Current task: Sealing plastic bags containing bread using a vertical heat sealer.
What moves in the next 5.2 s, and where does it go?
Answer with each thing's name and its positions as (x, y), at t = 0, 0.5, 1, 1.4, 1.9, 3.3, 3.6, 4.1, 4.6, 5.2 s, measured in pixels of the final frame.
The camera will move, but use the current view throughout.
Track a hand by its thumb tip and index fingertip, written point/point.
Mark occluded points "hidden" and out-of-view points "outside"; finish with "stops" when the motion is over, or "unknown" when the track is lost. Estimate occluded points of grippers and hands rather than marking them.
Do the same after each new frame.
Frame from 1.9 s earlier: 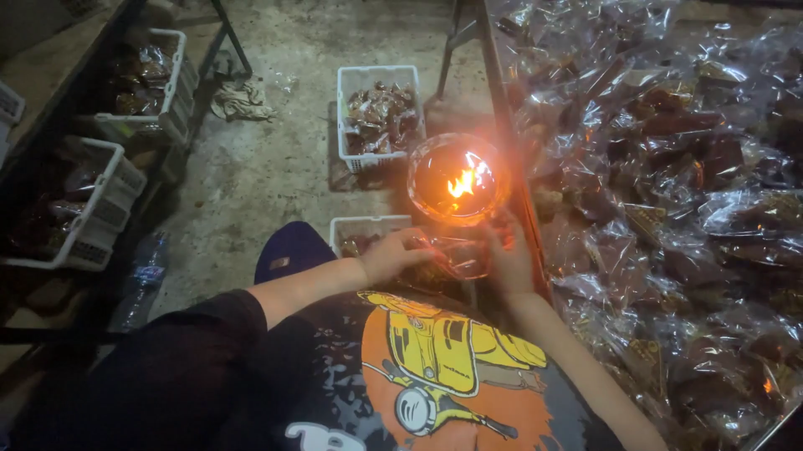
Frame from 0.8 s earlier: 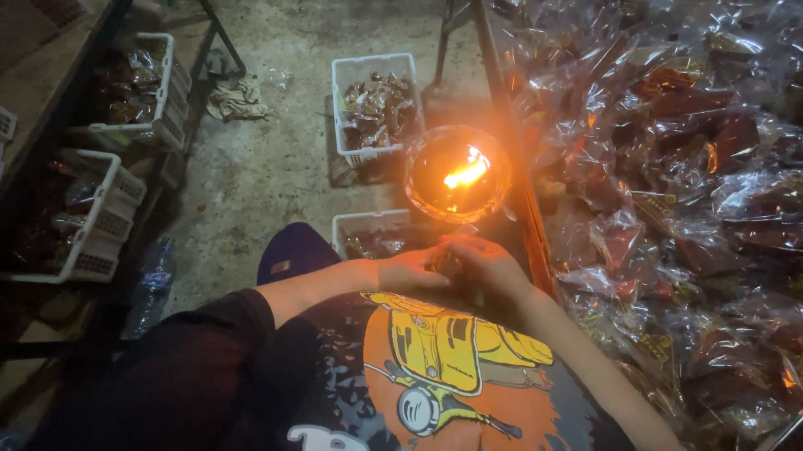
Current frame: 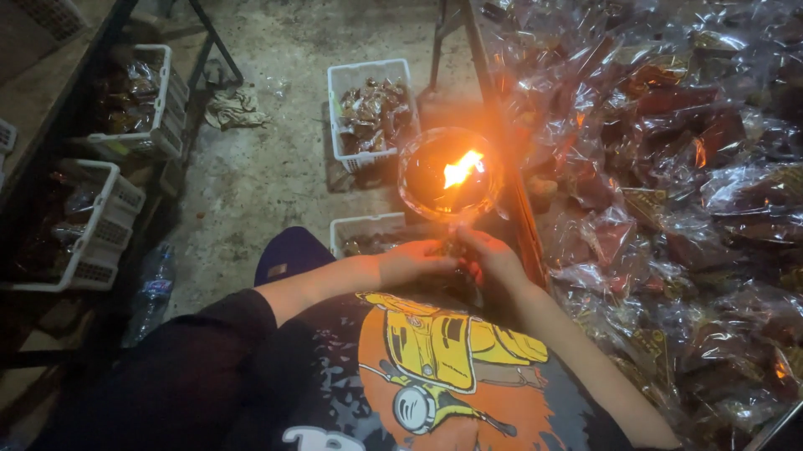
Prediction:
clear plastic bag of bread: (462, 258) (437, 264) hidden hidden hidden hidden hidden hidden hidden hidden
clear plastic bag of bread: hidden hidden (616, 216) (498, 228) (444, 261) (445, 257) (435, 252) (460, 253) (459, 253) (441, 263)
left hand: (482, 278)/(473, 267) (425, 244)/(424, 234) (418, 249)/(416, 244) (420, 230)/(423, 213) (436, 254)/(437, 235) (426, 248)/(419, 247) (419, 231)/(415, 231) (462, 256)/(448, 237) (464, 229)/(455, 234) (434, 252)/(425, 228)
right hand: (443, 220)/(441, 228) (464, 231)/(471, 238) (612, 232)/(622, 217) (529, 209)/(528, 193) (441, 238)/(451, 235) (448, 234)/(471, 211) (441, 254)/(451, 255) (506, 215)/(497, 213) (467, 217)/(468, 214) (451, 243)/(461, 247)

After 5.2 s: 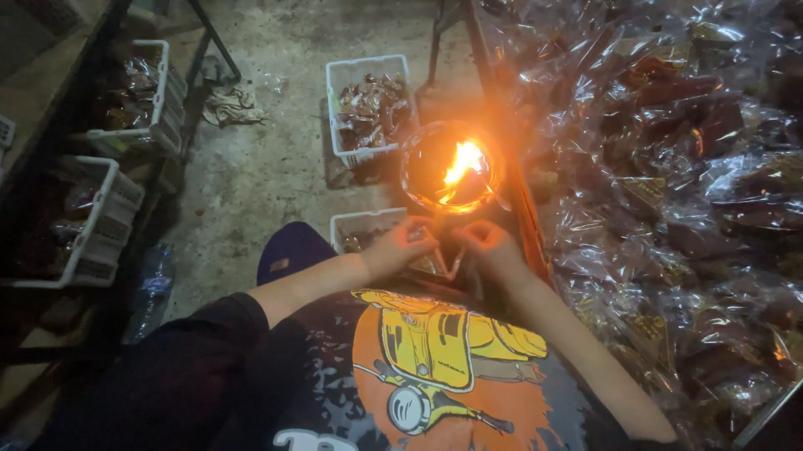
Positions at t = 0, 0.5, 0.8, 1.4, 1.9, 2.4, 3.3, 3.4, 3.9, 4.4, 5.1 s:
clear plastic bag of bread: (444, 257) (447, 248) (439, 254) (463, 245) (468, 255) (444, 256) hidden hidden hidden hidden hidden
clear plastic bag of bread: (582, 232) (582, 232) (582, 232) (582, 232) (582, 232) (582, 232) (438, 252) (440, 243) (438, 245) (439, 245) (454, 250)
left hand: (438, 245)/(428, 223) (443, 240)/(429, 217) (430, 240)/(427, 226) (461, 223)/(456, 232) (447, 228)/(460, 243) (436, 246)/(429, 231) (435, 246)/(427, 220) (431, 239)/(426, 225) (427, 228)/(423, 224) (425, 234)/(421, 234) (454, 260)/(446, 236)
right hand: (454, 237)/(464, 240) (483, 233)/(494, 230) (450, 240)/(458, 255) (494, 211)/(494, 213) (455, 220)/(453, 225) (476, 228)/(484, 237) (449, 239)/(454, 233) (459, 232)/(462, 230) (446, 234)/(451, 233) (455, 227)/(464, 216) (456, 228)/(456, 243)

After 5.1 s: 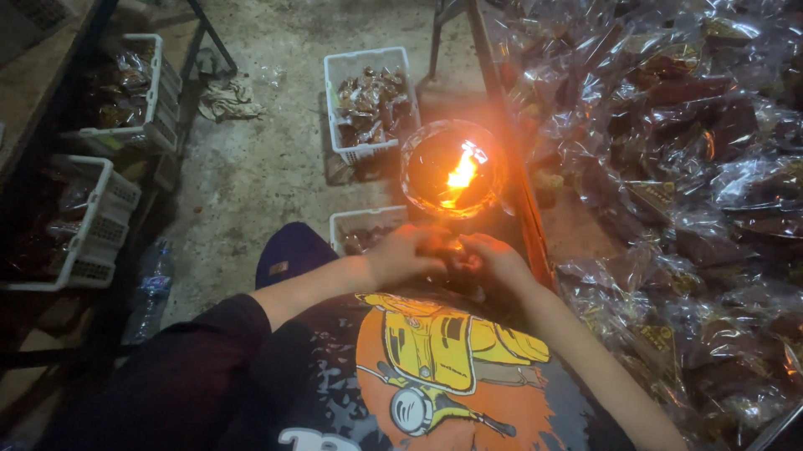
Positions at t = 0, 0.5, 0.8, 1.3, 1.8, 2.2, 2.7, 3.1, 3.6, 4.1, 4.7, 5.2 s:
clear plastic bag of bread: (454, 254) (463, 245) (471, 255) (437, 259) hidden hidden hidden hidden hidden hidden hidden hidden
clear plastic bag of bread: (630, 200) (630, 200) (630, 200) (630, 200) (630, 193) (560, 200) (442, 262) (445, 257) (458, 258) (475, 247) (472, 256) (447, 261)
left hand: (454, 263)/(446, 237) (453, 214)/(451, 223) (466, 250)/(457, 253) (448, 247)/(441, 221) (429, 246)/(419, 230) (417, 227)/(438, 247) (438, 252)/(434, 233) (432, 238)/(426, 237) (461, 280)/(453, 247) (464, 254)/(452, 250) (490, 252)/(476, 246) (455, 256)/(442, 211)
right hand: (457, 233)/(457, 248) (496, 213)/(497, 205) (459, 223)/(454, 223) (443, 263)/(445, 271) (617, 199)/(636, 183) (581, 187)/(578, 188) (463, 233)/(474, 212) (461, 228)/(460, 219) (478, 218)/(474, 224) (525, 207)/(516, 201) (460, 221)/(452, 227) (458, 238)/(471, 245)

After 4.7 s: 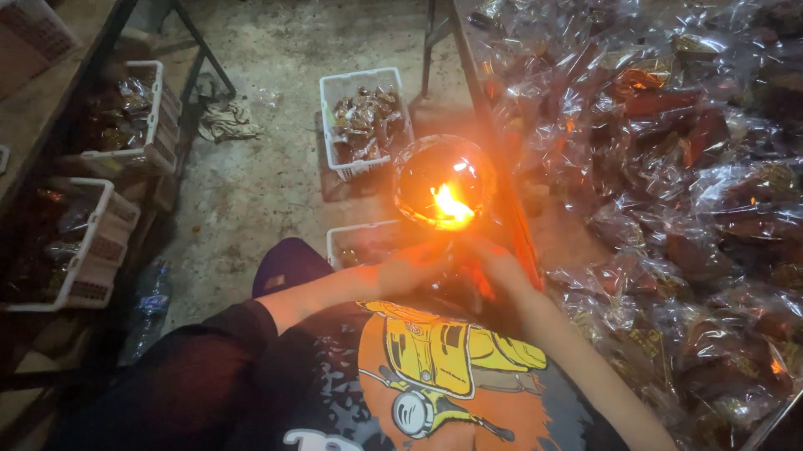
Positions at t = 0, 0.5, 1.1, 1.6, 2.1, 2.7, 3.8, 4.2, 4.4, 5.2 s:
clear plastic bag of bread: (462, 263) (439, 270) hidden hidden hidden hidden hidden hidden hidden hidden
clear plastic bag of bread: (617, 228) (617, 228) (617, 228) (566, 220) (435, 274) (430, 276) (421, 257) (445, 261) (452, 255) (422, 267)
left hand: (482, 260)/(470, 256) (449, 266)/(436, 223) (424, 265)/(416, 250) (421, 262)/(416, 249) (416, 240)/(429, 230) (439, 270)/(438, 250) (422, 235)/(417, 237) (455, 274)/(448, 250) (455, 222)/(469, 233) (439, 252)/(431, 226)
right hand: (452, 231)/(444, 237) (451, 248)/(464, 255) (563, 218)/(579, 208) (554, 225)/(566, 209) (482, 242)/(502, 215) (441, 262)/(445, 260) (443, 253)/(451, 256) (484, 221)/(479, 235) (497, 223)/(490, 224) (436, 262)/(434, 267)

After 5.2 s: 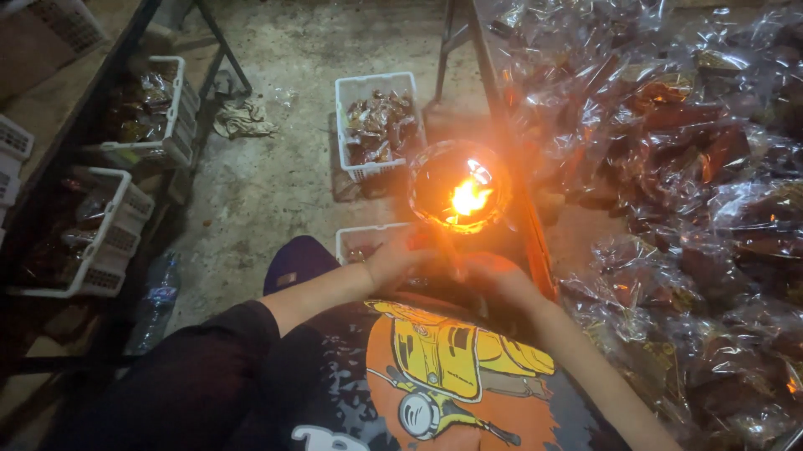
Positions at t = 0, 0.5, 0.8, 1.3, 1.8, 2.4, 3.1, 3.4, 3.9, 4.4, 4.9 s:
clear plastic bag of bread: (622, 266) (613, 253) (609, 248) (480, 259) (444, 256) (444, 266) (445, 262) (454, 268) (463, 270) (472, 254) (459, 260)
left hand: (451, 254)/(444, 228) (427, 259)/(412, 244) (433, 263)/(427, 254) (414, 224)/(447, 247) (435, 251)/(433, 219) (438, 256)/(431, 226) (433, 243)/(430, 243) (436, 250)/(430, 248) (461, 291)/(456, 256) (452, 231)/(453, 245) (459, 265)/(453, 233)
right hand: (451, 263)/(448, 268) (549, 235)/(568, 220) (585, 251)/(603, 242) (500, 239)/(497, 235) (465, 250)/(469, 253) (450, 254)/(456, 251) (463, 243)/(470, 226) (476, 243)/(479, 241) (473, 240)/(472, 249) (503, 230)/(501, 230) (461, 241)/(453, 252)

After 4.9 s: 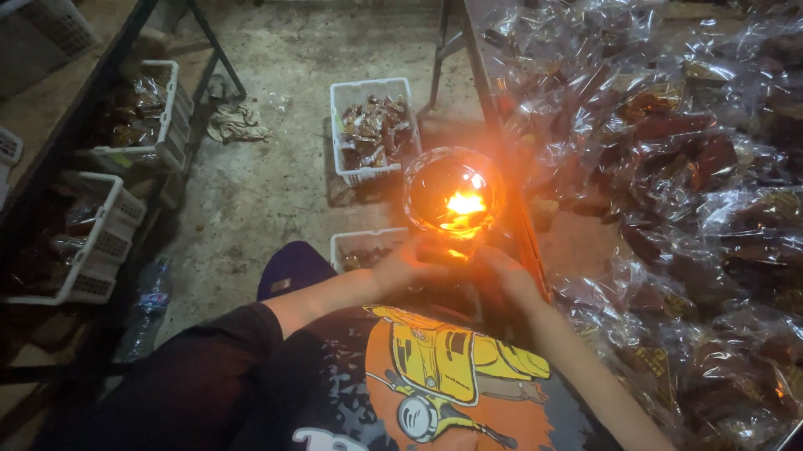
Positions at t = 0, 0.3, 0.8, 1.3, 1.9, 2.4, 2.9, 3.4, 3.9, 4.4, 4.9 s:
clear plastic bag of bread: (457, 266) (441, 276) hidden hidden hidden hidden hidden hidden hidden hidden hidden
clear plastic bag of bread: (740, 218) (740, 218) (739, 216) (721, 239) (740, 247) (437, 280) (451, 267) (442, 277) (443, 280) (472, 278) (472, 272)
left hand: (456, 270)/(450, 237) (440, 264)/(437, 250) (413, 264)/(410, 254) (424, 272)/(423, 267) (422, 273)/(422, 267) (456, 292)/(453, 252) (448, 269)/(437, 260) (437, 267)/(432, 266) (432, 254)/(428, 260) (458, 298)/(452, 276) (465, 244)/(465, 252)
right hand: (459, 247)/(451, 257) (465, 257)/(453, 279) (721, 252)/(727, 215) (657, 254)/(703, 244) (733, 243)/(759, 241) (449, 290)/(449, 254) (494, 253)/(489, 252) (454, 271)/(454, 251) (456, 276)/(463, 277) (510, 239)/(505, 252) (495, 246)/(492, 247)

